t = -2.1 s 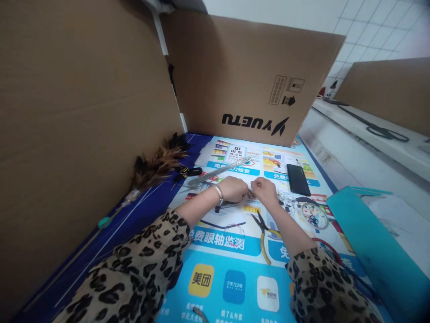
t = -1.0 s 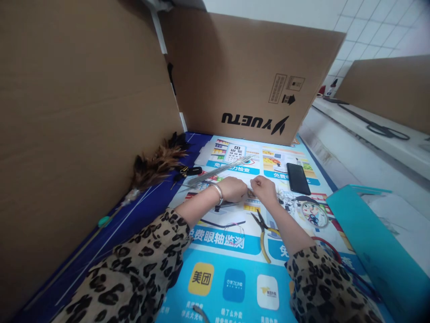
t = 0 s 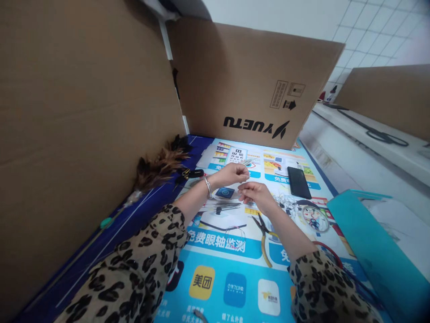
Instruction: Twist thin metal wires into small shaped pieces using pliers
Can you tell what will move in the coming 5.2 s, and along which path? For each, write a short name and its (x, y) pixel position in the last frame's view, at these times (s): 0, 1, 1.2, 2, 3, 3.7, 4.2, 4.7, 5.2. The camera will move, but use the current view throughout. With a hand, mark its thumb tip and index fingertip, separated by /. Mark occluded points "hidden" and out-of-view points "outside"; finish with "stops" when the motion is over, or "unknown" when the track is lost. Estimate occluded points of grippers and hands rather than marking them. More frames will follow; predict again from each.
left hand: (248, 178)/(247, 179) (242, 183)/(242, 185) (245, 183)/(244, 185) (246, 182)/(246, 183) (253, 183)/(250, 183) (251, 188)/(250, 189) (235, 195)/(236, 196) (235, 202)/(235, 202) (235, 201)/(234, 201)
right hand: (245, 191)/(241, 189) (255, 187)/(251, 186) (254, 188)/(252, 188) (254, 185)/(251, 185) (253, 182)/(254, 182) (253, 188)/(254, 188) (254, 194)/(254, 195) (253, 186)/(255, 193) (251, 188)/(249, 189)

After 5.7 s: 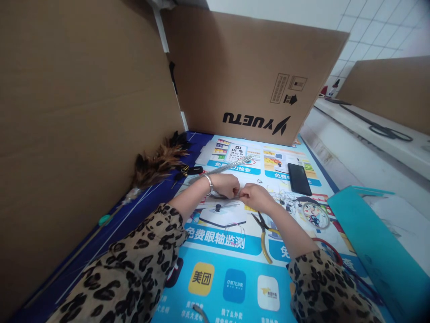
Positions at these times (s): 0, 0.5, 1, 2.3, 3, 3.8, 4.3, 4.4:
small bunch of twisted metal wires: (239, 195) (240, 195) (240, 194) (250, 190) stops
left hand: (231, 196)/(234, 198) (232, 195)/(234, 198) (233, 196)/(236, 198) (239, 181)/(237, 183) (243, 183)/(243, 183) (250, 177)/(248, 176) stops
right hand: (243, 198)/(241, 200) (246, 198)/(244, 199) (243, 198)/(241, 200) (252, 182)/(250, 178) (253, 184)/(250, 185) (252, 179)/(252, 178) stops

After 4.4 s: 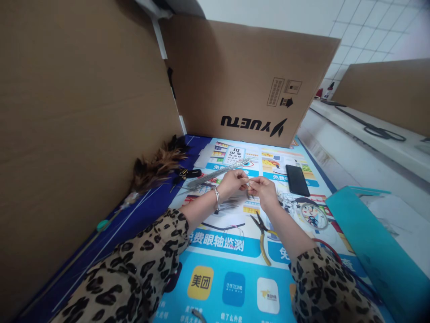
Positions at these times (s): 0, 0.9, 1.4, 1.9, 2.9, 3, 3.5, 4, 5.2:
left hand: (250, 180)/(247, 181) (250, 182)/(248, 183) (237, 185)/(237, 188) (233, 198)/(234, 200) (236, 194)/(236, 196) (234, 190)/(236, 192) (237, 186)/(240, 188) (236, 181)/(237, 184) (243, 180)/(244, 183)
right hand: (251, 181)/(251, 182) (252, 181)/(251, 182) (253, 192)/(252, 193) (252, 181)/(255, 187) (249, 183)/(248, 187) (247, 185)/(244, 187) (248, 186)/(245, 188) (248, 185)/(247, 182) (253, 183)/(251, 184)

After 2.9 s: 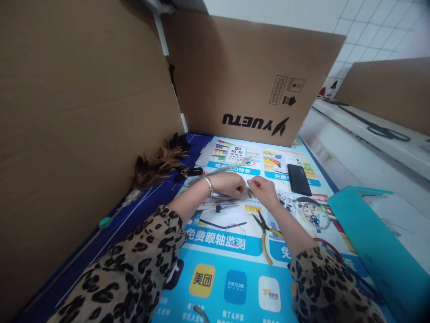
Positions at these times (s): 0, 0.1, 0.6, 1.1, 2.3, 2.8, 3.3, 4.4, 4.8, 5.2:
left hand: (238, 193)/(238, 195) (236, 189)/(238, 191) (239, 185)/(242, 186) (238, 179)/(239, 183) (245, 179)/(246, 182) (248, 181)/(247, 181) (250, 181)/(248, 181) (250, 180)/(249, 181) (252, 180)/(250, 181) (247, 183)/(246, 185)

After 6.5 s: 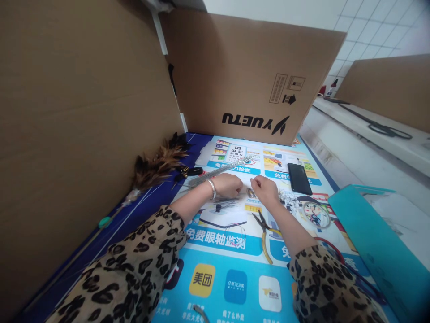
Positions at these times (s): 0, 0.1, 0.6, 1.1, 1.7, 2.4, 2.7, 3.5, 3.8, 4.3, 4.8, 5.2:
left hand: (236, 192)/(237, 194) (236, 191)/(237, 193) (235, 188)/(236, 190) (236, 191)/(236, 192) (240, 184)/(241, 186) (240, 181)/(240, 184) (241, 180)/(242, 183) (248, 179)/(248, 180) stops
right hand: (253, 180)/(254, 185) (251, 182)/(250, 185) (248, 188)/(244, 187) (251, 186)/(246, 185) (250, 185)/(248, 186) (253, 184)/(248, 183) (253, 184)/(251, 185) (252, 180)/(251, 180) stops

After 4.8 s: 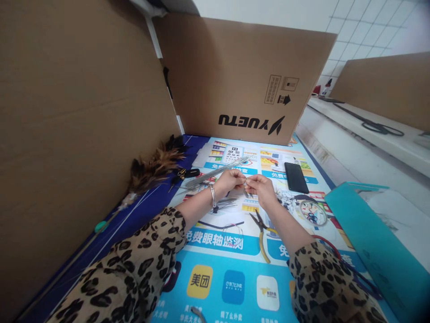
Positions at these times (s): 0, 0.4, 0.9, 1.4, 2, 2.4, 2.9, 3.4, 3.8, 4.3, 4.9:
left hand: (247, 181)/(245, 181) (247, 182)/(246, 182) (229, 191)/(230, 193) (230, 193)/(231, 195) (230, 192)/(231, 194) (233, 187)/(235, 189) (234, 180)/(234, 183) (238, 180)/(237, 182) (239, 179)/(239, 181) (244, 179)/(244, 179) (248, 179)/(245, 179)
right hand: (248, 180)/(249, 180) (248, 181)/(249, 182) (250, 188)/(251, 189) (251, 180)/(253, 185) (246, 185)/(246, 186) (242, 188)/(240, 187) (250, 182)/(248, 183) (251, 185)/(247, 185) (252, 182)/(248, 182) (250, 180)/(249, 179) (248, 179)/(249, 178)

